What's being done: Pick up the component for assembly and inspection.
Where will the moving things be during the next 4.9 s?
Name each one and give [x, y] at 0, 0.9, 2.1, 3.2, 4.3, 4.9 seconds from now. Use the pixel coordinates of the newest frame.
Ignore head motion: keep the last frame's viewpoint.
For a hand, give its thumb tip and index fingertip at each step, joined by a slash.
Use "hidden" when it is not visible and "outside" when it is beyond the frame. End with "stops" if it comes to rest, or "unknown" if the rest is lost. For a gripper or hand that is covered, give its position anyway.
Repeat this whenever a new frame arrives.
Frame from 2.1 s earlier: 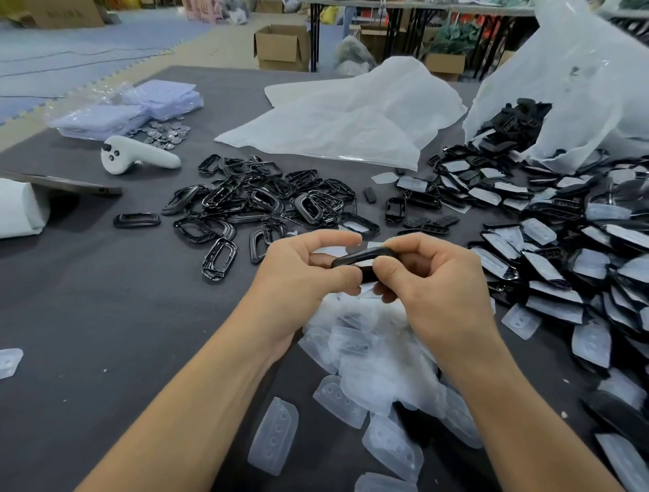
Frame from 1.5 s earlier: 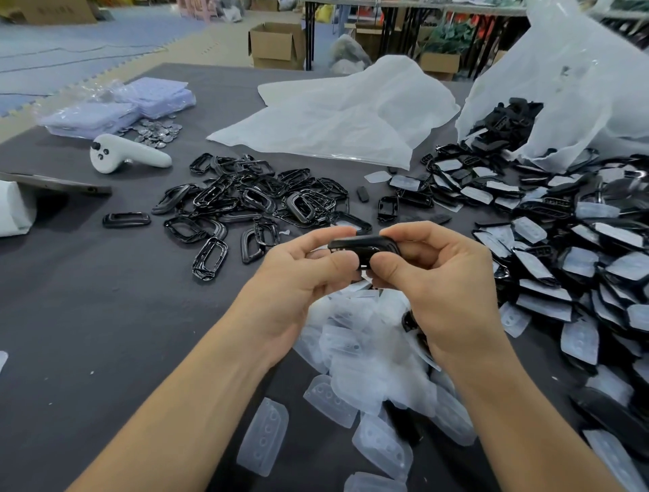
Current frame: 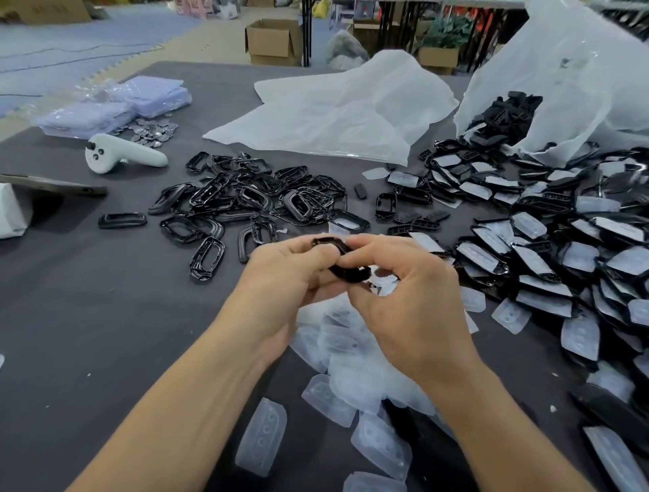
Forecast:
black key fob shell: [343, 260] [328, 269] [340, 269] [348, 276] [357, 279] [355, 261]
translucent silicone button pad: hidden [364, 255] [339, 296] [345, 274] [354, 279] [351, 261]
left hand: [335, 251]/[350, 249] [321, 263]/[323, 230] [336, 281]/[364, 264] [333, 285]/[356, 250] [339, 273]/[359, 263] [333, 262]/[343, 250]
right hand: [352, 286]/[338, 258] [362, 247]/[365, 243] [339, 289]/[341, 274] [352, 257]/[359, 261] [356, 257]/[363, 270] [349, 267]/[356, 260]

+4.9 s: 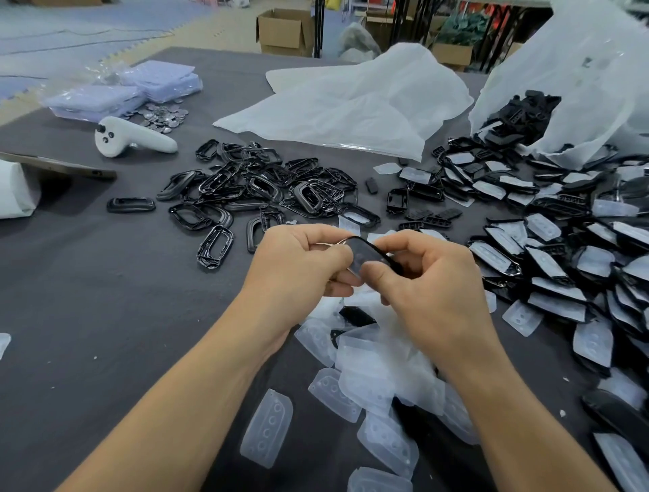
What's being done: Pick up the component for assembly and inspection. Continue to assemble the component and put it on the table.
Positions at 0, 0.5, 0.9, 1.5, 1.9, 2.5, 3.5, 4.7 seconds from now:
black key fob shell: [367, 256] [363, 262] [364, 271] [369, 258] [364, 259] [359, 263] hidden hidden
translucent silicone button pad: [363, 256] [361, 262] [363, 273] [365, 258] [362, 259] [356, 263] hidden hidden
glossy black key fob frame: [272, 219] [272, 219] [272, 219] [272, 219] [272, 219] [272, 219] hidden [328, 258]
left hand: [344, 256]/[355, 244] [342, 259]/[356, 249] [357, 257]/[359, 262] [345, 269]/[341, 253] [353, 262]/[363, 240] [350, 265]/[352, 247] [299, 221]/[305, 215] [302, 232]/[317, 211]
right hand: [361, 261]/[369, 254] [370, 261]/[364, 254] [368, 258]/[364, 264] [380, 264]/[375, 245] [381, 261]/[371, 247] [377, 269]/[364, 245] [443, 251]/[469, 218] [367, 275]/[350, 268]

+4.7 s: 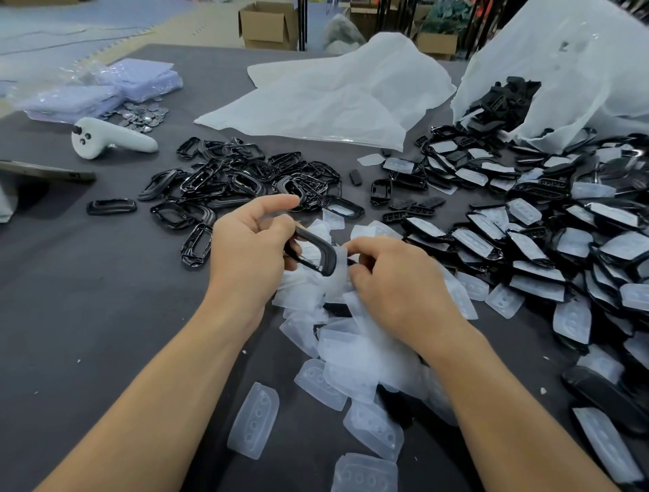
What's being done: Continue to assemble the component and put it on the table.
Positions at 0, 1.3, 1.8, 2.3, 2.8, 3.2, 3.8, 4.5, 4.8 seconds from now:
glossy black key fob frame: [309, 250] [329, 249] [330, 280] [328, 287] [351, 258] [361, 241] [353, 243] [362, 243] [363, 246]
black key fob button insert: [353, 263] [342, 247] [364, 274] [340, 282] [365, 238] [365, 238] [353, 243] [362, 245] [361, 246]
left hand: [284, 225]/[299, 203] [312, 211]/[326, 207] [339, 233]/[338, 232] [350, 240]/[343, 236] [347, 242]/[348, 240] [343, 253]/[342, 226] [338, 239]/[361, 224] [343, 248]/[348, 228] [343, 252]/[353, 234]
right hand: [352, 266]/[335, 259] [356, 257]/[339, 242] [370, 262]/[367, 230] [349, 276]/[336, 244] [356, 253]/[378, 193] [362, 250]/[369, 208] [362, 220]/[363, 228] [376, 250]/[371, 230] [370, 252]/[372, 235]

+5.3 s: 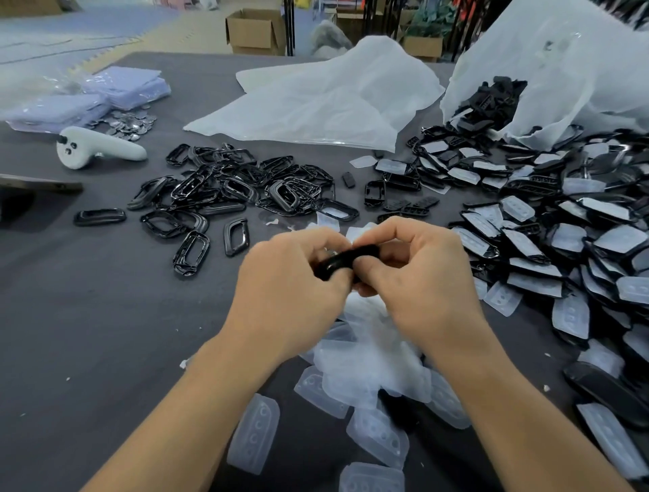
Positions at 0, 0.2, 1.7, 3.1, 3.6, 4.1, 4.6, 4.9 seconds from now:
glossy black key fob frame: [345, 261] [321, 244] [321, 256] [358, 254] [361, 258] [359, 259] [352, 248] [350, 255]
black key fob button insert: [345, 261] [321, 244] [321, 256] [351, 250] hidden hidden hidden hidden
translucent silicone button pad: hidden hidden [355, 244] [368, 251] [358, 254] [356, 255] [350, 244] [349, 253]
left hand: [349, 269]/[359, 262] [322, 250]/[322, 252] [321, 258]/[331, 238] [351, 269]/[366, 232] [349, 276]/[372, 241] [345, 274]/[368, 240] [349, 258]/[352, 235] [341, 241]/[338, 242]
right hand: [358, 263]/[354, 251] [354, 255]/[352, 235] [361, 262]/[345, 247] [366, 231]/[379, 242] [359, 234]/[364, 242] [352, 233]/[383, 259] [355, 243]/[365, 255] [351, 252]/[368, 258]

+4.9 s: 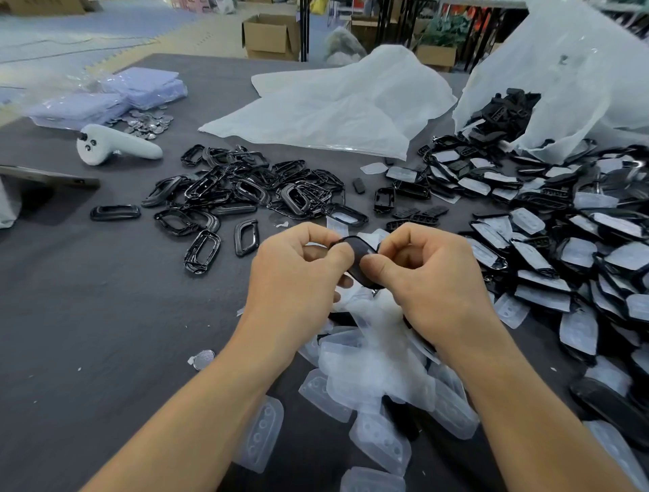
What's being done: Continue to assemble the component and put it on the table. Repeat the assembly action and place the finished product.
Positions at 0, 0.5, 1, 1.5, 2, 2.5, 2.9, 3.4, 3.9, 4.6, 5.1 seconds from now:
glossy black key fob frame: [360, 261] [363, 260] [355, 255] [354, 260] [360, 258] [397, 248] hidden hidden hidden hidden hidden
translucent silicone button pad: [359, 259] [361, 258] [354, 255] [353, 261] [357, 258] [392, 245] hidden hidden hidden hidden hidden
glossy black key fob frame: [246, 237] [246, 237] [246, 237] [246, 237] [246, 237] [246, 237] [265, 236] [288, 234] [310, 233] [348, 245] [370, 245]
black key fob button insert: hidden hidden hidden hidden hidden hidden [388, 253] [388, 253] [358, 245] [360, 244] [362, 255]
left hand: [351, 246]/[348, 247] [338, 256]/[355, 249] [331, 244]/[340, 240] [344, 238]/[344, 244] [335, 264]/[351, 255] [327, 237]/[334, 231] [265, 242]/[264, 213] [266, 245]/[288, 214] [283, 219]/[299, 195] [325, 238]/[336, 212] [342, 261]/[358, 246]
right hand: [360, 258]/[377, 265] [368, 258]/[367, 257] [366, 250]/[367, 249] [364, 250]/[359, 244] [369, 262]/[368, 241] [392, 259]/[402, 233] [414, 241]/[430, 215] [393, 250]/[384, 244] [379, 236]/[358, 243] [373, 236]/[360, 235] [372, 238]/[371, 237]

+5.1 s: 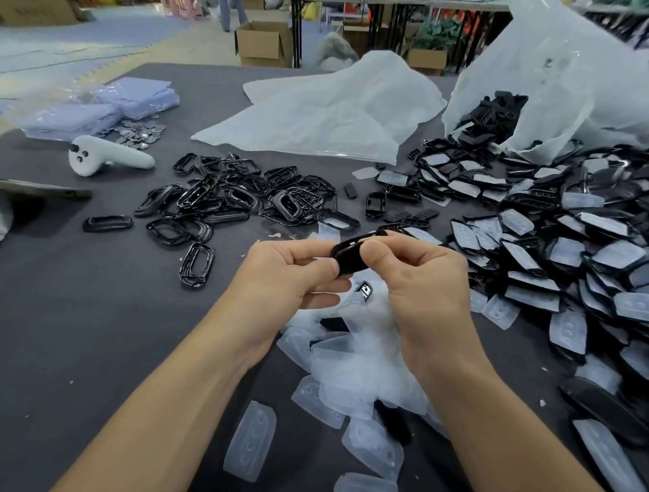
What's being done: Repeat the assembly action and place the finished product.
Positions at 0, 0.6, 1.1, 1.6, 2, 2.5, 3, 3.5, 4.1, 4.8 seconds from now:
glossy black key fob frame: [357, 251] [359, 261] [328, 258] [294, 244] [282, 242] [309, 252] [329, 263] [339, 271] [333, 263] [357, 273]
black key fob button insert: [352, 260] [359, 261] [331, 259] [296, 245] [284, 243] [310, 252] [330, 263] hidden hidden hidden
translucent silicone button pad: hidden hidden hidden hidden hidden [346, 243] [363, 231] [341, 267] [343, 274] [357, 271]
left hand: [333, 266]/[349, 251] [334, 266]/[348, 251] [322, 253]/[326, 233] [294, 241]/[307, 235] [283, 242]/[298, 240] [310, 251]/[324, 249] [330, 262]/[343, 257] [347, 259]/[354, 271] [359, 247]/[361, 257] [359, 286]/[377, 268]
right hand: [362, 243]/[360, 242] [359, 254]/[375, 227] [345, 263]/[343, 257] [356, 264]/[347, 258] [336, 280]/[334, 285] [363, 237]/[352, 271] [377, 227]/[369, 246] [336, 262]/[333, 231] [354, 266]/[348, 259] [356, 255]/[366, 257]

